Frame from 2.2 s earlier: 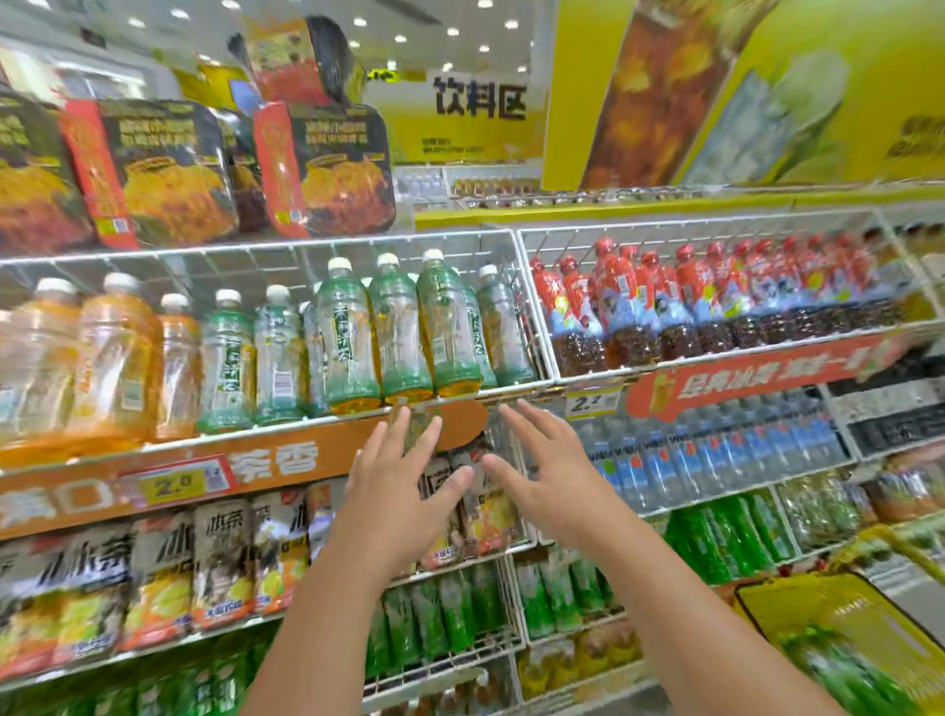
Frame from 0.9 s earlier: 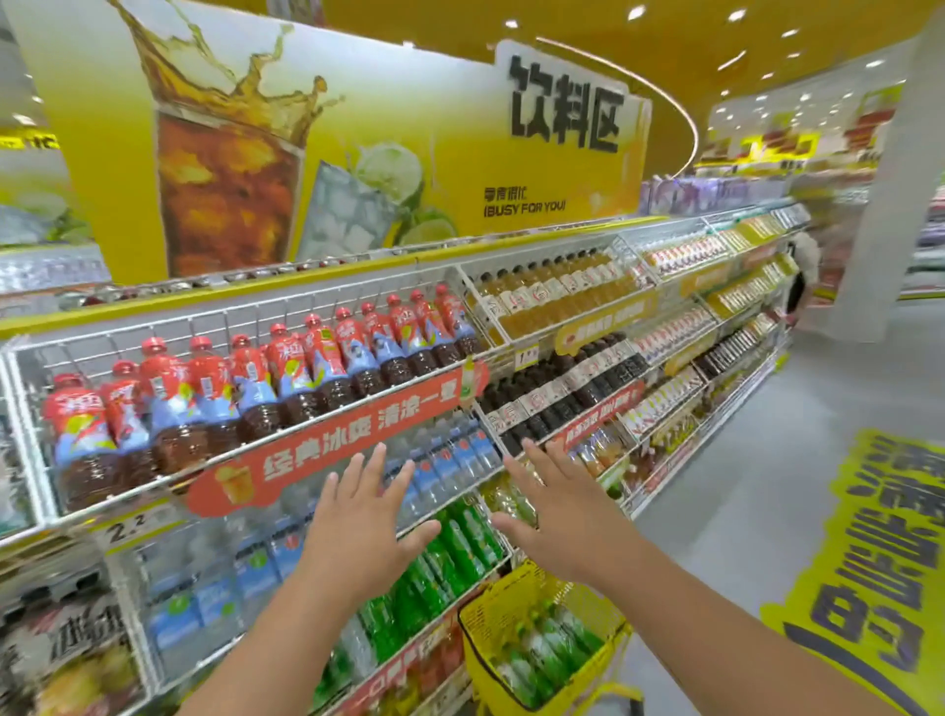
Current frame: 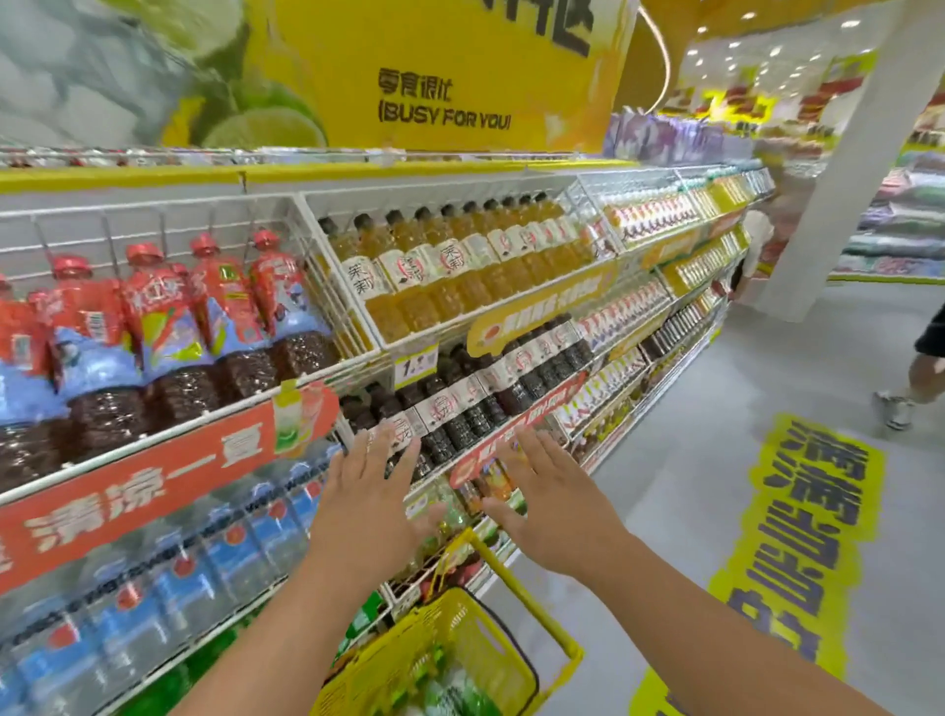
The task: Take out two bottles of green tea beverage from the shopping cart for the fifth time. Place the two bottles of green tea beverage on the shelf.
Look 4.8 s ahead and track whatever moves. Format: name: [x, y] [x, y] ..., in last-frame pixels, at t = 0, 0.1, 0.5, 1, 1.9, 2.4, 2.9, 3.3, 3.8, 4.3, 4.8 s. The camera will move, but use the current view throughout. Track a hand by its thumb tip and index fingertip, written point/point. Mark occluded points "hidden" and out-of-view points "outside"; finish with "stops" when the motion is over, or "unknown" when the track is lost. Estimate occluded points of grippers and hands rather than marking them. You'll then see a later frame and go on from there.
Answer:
green tea bottle: hidden hidden outside outside outside outside [423, 714] [429, 667] [449, 582] [462, 399] [546, 276]
green tea bottle: hidden hidden [468, 688] [468, 688] [468, 688] [464, 691] [464, 677] [473, 634] [492, 544] [496, 391] [561, 280]
left hand: [446, 492]/[415, 424] [452, 485]/[416, 424] [456, 495]/[403, 477] [435, 618]/[390, 610] outside/[396, 704] outside [427, 715]/outside [432, 670]/[414, 684] [437, 582]/[410, 583] [426, 401]/[384, 388] [486, 284]/[409, 248]
right hand: [489, 491]/[499, 431] [489, 480]/[495, 428] [501, 477]/[481, 443] [473, 577]/[455, 543] [457, 691]/[449, 649] [452, 700]/[463, 685] [452, 686]/[462, 672] [461, 641]/[469, 628] [476, 543]/[483, 534] [480, 391]/[471, 365] [552, 269]/[496, 252]

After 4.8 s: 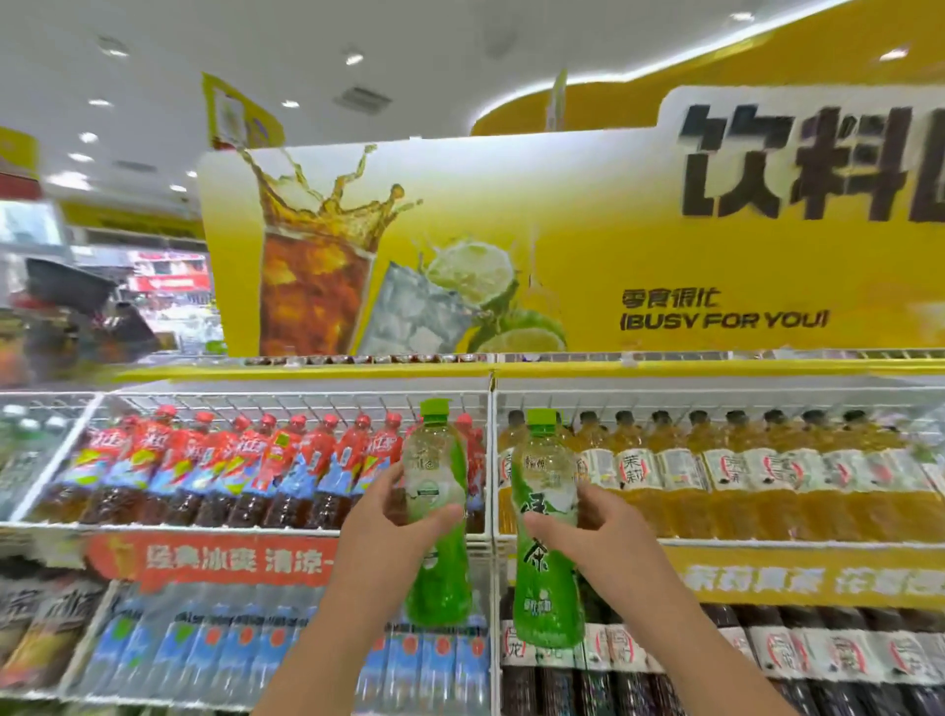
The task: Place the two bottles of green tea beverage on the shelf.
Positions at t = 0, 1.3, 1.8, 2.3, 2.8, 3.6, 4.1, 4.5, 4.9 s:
green tea bottle: [437, 517] outside outside outside outside outside outside outside outside
green tea bottle: [545, 531] outside outside outside outside outside outside outside outside
left hand: [459, 506]/[416, 457] outside outside outside outside outside outside outside outside
right hand: [521, 514]/[546, 478] outside outside outside outside outside outside outside outside

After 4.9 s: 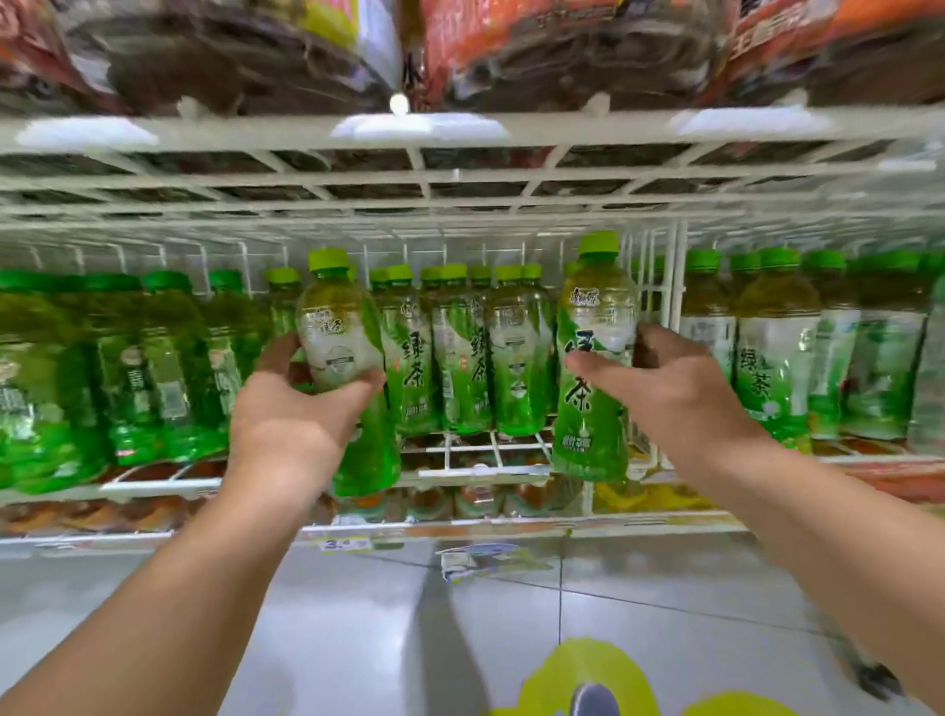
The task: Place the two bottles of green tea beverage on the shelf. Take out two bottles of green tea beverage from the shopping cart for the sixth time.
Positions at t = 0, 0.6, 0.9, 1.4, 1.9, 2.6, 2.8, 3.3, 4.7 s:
green tea bottle: [347, 375] [344, 363] [332, 365] [310, 369] [305, 373] [305, 373] [305, 373] [305, 373] hidden
green tea bottle: [595, 359] [573, 342] [569, 348] [567, 346] [571, 352] [571, 352] [571, 352] [571, 352] hidden
left hand: [379, 366]/[334, 341] [375, 351]/[319, 327] [359, 361]/[308, 335] [347, 361]/[255, 327] [339, 398]/[268, 322] [285, 478]/[226, 380] [294, 575]/[208, 427] unknown
right hand: [571, 349]/[623, 319] [546, 330]/[604, 308] [546, 340]/[596, 318] [536, 346]/[575, 332] [537, 353]/[587, 307] [635, 445]/[649, 351] [770, 468]/[751, 338] unknown

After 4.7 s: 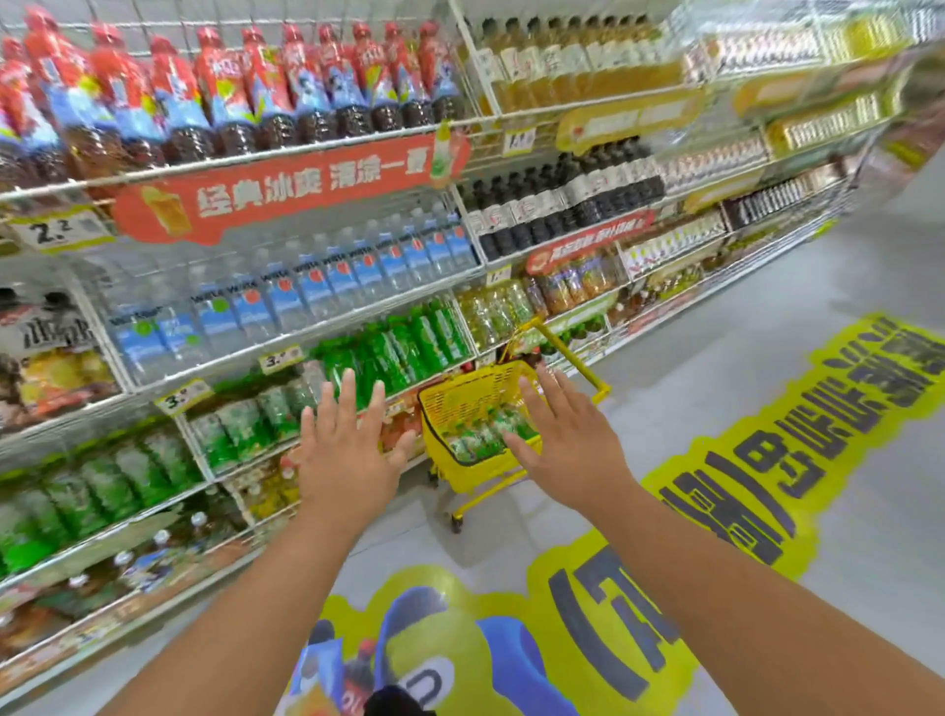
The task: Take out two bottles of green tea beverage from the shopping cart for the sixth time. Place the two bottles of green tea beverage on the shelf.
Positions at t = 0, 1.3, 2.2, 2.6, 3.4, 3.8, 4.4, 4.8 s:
green tea bottle: hidden hidden [462, 435] [457, 454] [467, 419] [486, 352] [497, 219] [495, 115]
green tea bottle: hidden [508, 405] [508, 405] [504, 414] [516, 384] [544, 320] [582, 185] [593, 81]
left hand: [412, 429]/[378, 391] [485, 346]/[458, 336] [475, 434]/[451, 427] [466, 449]/[438, 455] [479, 416]/[466, 428] [500, 352]/[485, 360] [516, 209]/[473, 217] [506, 116]/[483, 105]
right hand: [511, 431]/[529, 385] [527, 332]/[521, 318] [503, 419]/[505, 401] [497, 433]/[505, 427] [510, 403]/[519, 404] [532, 345]/[536, 345] [553, 208]/[552, 213] [565, 100]/[553, 113]

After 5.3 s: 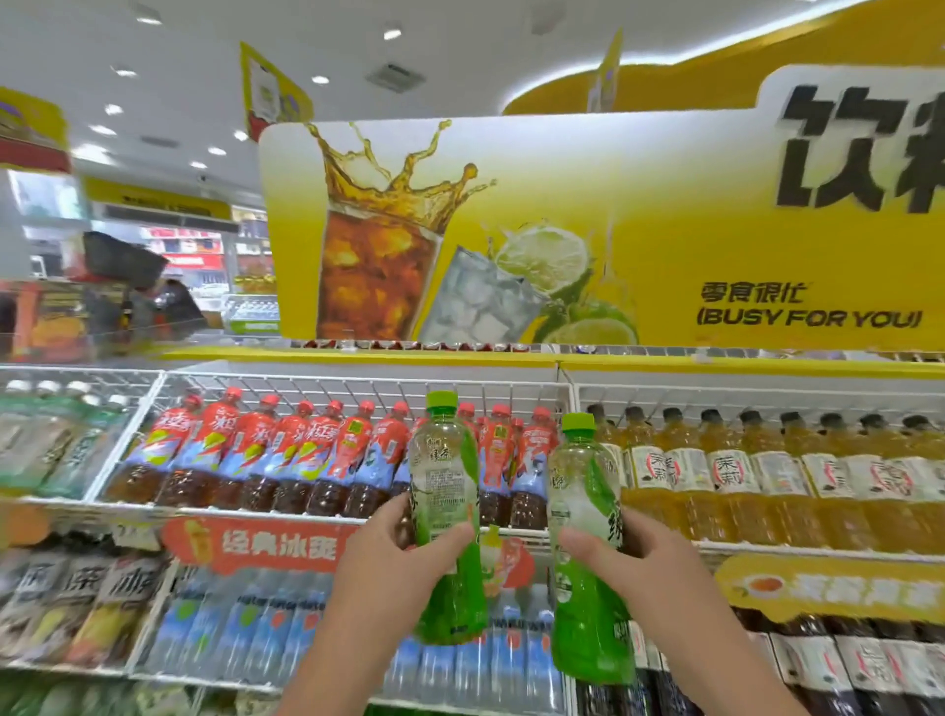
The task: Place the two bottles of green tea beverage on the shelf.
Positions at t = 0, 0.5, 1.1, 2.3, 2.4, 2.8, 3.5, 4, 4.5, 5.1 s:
green tea bottle: [446, 520] [311, 597] outside outside outside outside outside outside outside [8, 710]
green tea bottle: [588, 551] [507, 588] outside outside outside outside outside outside outside outside
left hand: [468, 529]/[450, 505] [334, 582]/[305, 555] outside outside outside outside outside outside outside outside
right hand: [561, 533]/[570, 507] [463, 560]/[465, 536] outside outside outside outside outside outside outside outside/[119, 706]

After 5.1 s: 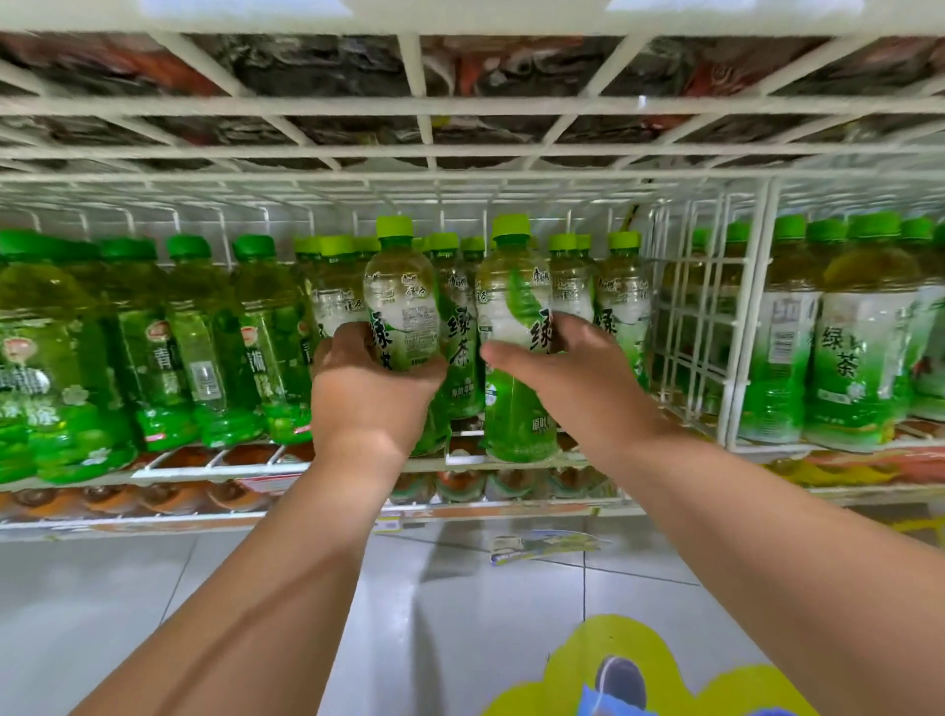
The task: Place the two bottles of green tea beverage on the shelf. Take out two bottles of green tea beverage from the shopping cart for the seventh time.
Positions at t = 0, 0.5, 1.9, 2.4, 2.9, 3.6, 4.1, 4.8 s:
green tea bottle: [405, 337] [411, 342] [377, 433] [377, 433] [377, 433] hidden hidden hidden
green tea bottle: [515, 340] [486, 339] [546, 371] [546, 371] [546, 371] hidden hidden hidden
left hand: [450, 349]/[399, 339] [452, 362]/[380, 346] [379, 423]/[321, 339] unknown
right hand: [487, 335]/[534, 305] [454, 344]/[501, 320] [478, 426]/[517, 299] unknown

